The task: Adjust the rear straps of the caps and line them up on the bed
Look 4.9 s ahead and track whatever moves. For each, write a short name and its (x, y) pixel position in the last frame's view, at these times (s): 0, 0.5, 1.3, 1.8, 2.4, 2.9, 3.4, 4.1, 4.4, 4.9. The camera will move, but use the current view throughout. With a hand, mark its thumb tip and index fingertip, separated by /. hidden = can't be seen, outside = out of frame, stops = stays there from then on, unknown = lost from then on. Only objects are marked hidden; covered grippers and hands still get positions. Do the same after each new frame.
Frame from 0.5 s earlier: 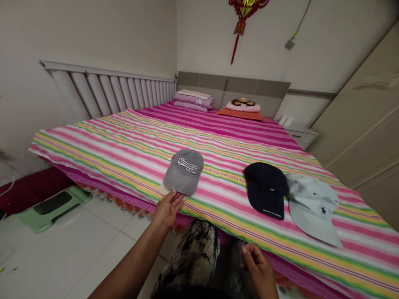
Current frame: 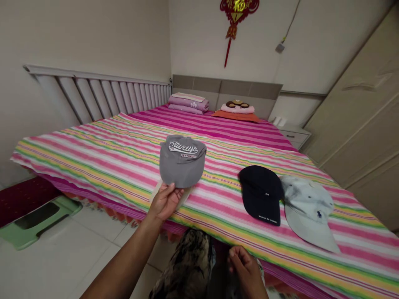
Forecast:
gray cap with white Always lettering: (182, 159) (219, 230) (221, 247) (216, 248) (219, 275) (223, 295) outside outside outside outside
left hand: (177, 184)/(173, 178) (195, 242)/(203, 240) (190, 198)/(204, 200) (193, 200)/(200, 197) (202, 222)/(206, 217) (222, 232)/(226, 231) (235, 242)/(233, 237) (233, 245)/(234, 231) (228, 238)/(224, 222) (227, 235)/(225, 220)
right hand: (230, 247)/(231, 255) (239, 216)/(232, 208) (254, 244)/(246, 239) (250, 258)/(242, 239) (260, 272)/(246, 253) (297, 277)/(260, 230) (245, 237)/(243, 251) (236, 231)/(240, 244) (243, 226)/(237, 234) (233, 233)/(230, 243)

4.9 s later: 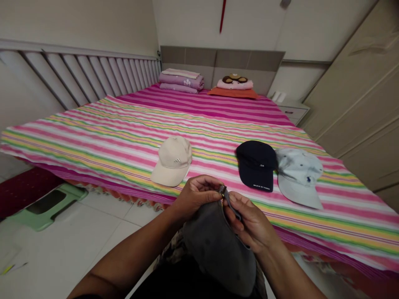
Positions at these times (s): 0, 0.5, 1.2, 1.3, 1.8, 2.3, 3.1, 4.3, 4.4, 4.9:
left hand: (222, 197)/(221, 186) (223, 201)/(221, 191) (222, 205)/(223, 195) (222, 205)/(221, 193) (212, 193)/(207, 199) (221, 207)/(223, 197) (226, 212)/(222, 211) (224, 210)/(221, 211) (224, 211)/(221, 212) (221, 207)/(220, 207)
right hand: (228, 195)/(225, 204) (227, 201)/(227, 195) (224, 204)/(223, 192) (225, 203)/(222, 192) (225, 207)/(220, 196) (224, 204)/(228, 202) (242, 196)/(241, 203) (229, 210)/(235, 215) (227, 211)/(235, 215) (230, 202)/(230, 203)

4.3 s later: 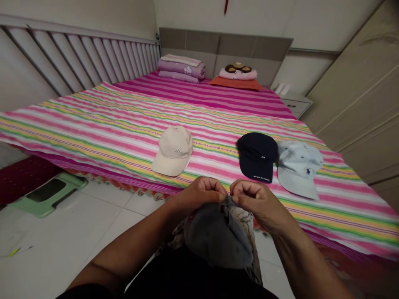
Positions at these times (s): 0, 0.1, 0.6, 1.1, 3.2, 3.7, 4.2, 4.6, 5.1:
gray cap with white Always lettering: (218, 236) (218, 236) (217, 234) (216, 229) (228, 208) (209, 187) (211, 197) (214, 190) (215, 168)
left hand: (227, 197)/(223, 199) (226, 198)/(223, 199) (223, 194)/(222, 195) (222, 190)/(221, 191) (202, 195)/(206, 193) unknown
right hand: (231, 198)/(237, 202) (230, 198)/(237, 202) (233, 189)/(232, 191) (228, 197)/(227, 192) unknown

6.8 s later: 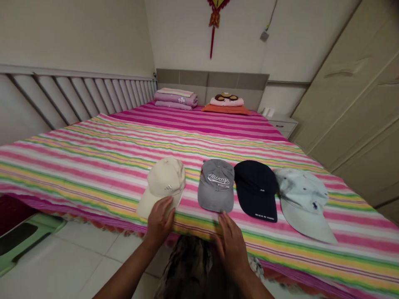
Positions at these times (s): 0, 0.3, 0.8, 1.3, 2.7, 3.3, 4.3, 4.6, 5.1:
beige cap: (163, 184) (164, 189) (162, 187) (147, 178) (211, 250) (222, 296) outside outside outside
left hand: (174, 209)/(170, 199) (144, 212)/(140, 211) (151, 210)/(150, 199) (134, 202)/(135, 195) (167, 229)/(173, 230) (182, 249)/(194, 238) (217, 250)/(222, 230) (216, 256)/(224, 240) (215, 252)/(218, 237)
right hand: (217, 233)/(218, 217) (216, 248)/(212, 233) (219, 251)/(213, 238) (219, 253)/(212, 244) (248, 246)/(235, 230) outside/(252, 286) outside/(269, 282) outside/(292, 297) (302, 261)/(290, 279)

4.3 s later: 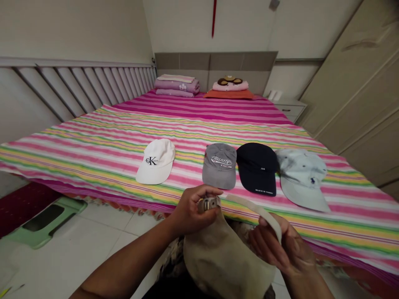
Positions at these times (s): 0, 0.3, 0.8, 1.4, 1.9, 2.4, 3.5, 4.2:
left hand: (219, 209)/(223, 195) (218, 214)/(224, 203) (216, 207)/(220, 198) (217, 202)/(219, 194) (219, 208)/(223, 197) (226, 216)/(227, 204) (218, 206)/(228, 197) (222, 211)/(217, 213)
right hand: (286, 239)/(261, 228) (282, 235)/(278, 235) (286, 205)/(277, 221) (236, 209)/(244, 237) (231, 206)/(235, 218) (231, 207)/(234, 216) (230, 210)/(238, 218) (238, 197)/(234, 215)

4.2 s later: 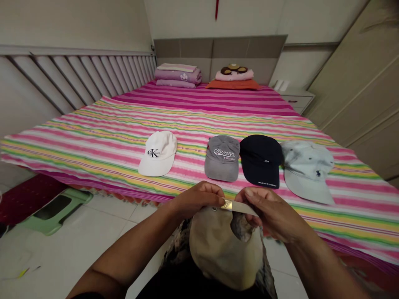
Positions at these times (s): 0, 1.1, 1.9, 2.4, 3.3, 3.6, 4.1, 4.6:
beige cap: (224, 248) (210, 228) (194, 211) (195, 199) (180, 157) (186, 146) (189, 137) (190, 150)
white CK cap: (158, 153) (158, 153) (158, 153) (158, 153) (152, 156) (156, 155) (139, 150) (152, 154)
left hand: (226, 202)/(220, 204) (173, 195)/(188, 191) (168, 184)/(183, 175) (177, 190)/(180, 188) (146, 168)/(139, 166) (149, 172)/(146, 170) (138, 175)/(131, 166) (147, 181)/(140, 169)
right hand: (243, 189)/(238, 207) (240, 180)/(232, 182) (223, 188)/(215, 187) (221, 170)/(206, 178) (198, 173)/(193, 169) (197, 157)/(195, 152) (195, 147)/(197, 144) (197, 160)/(195, 160)

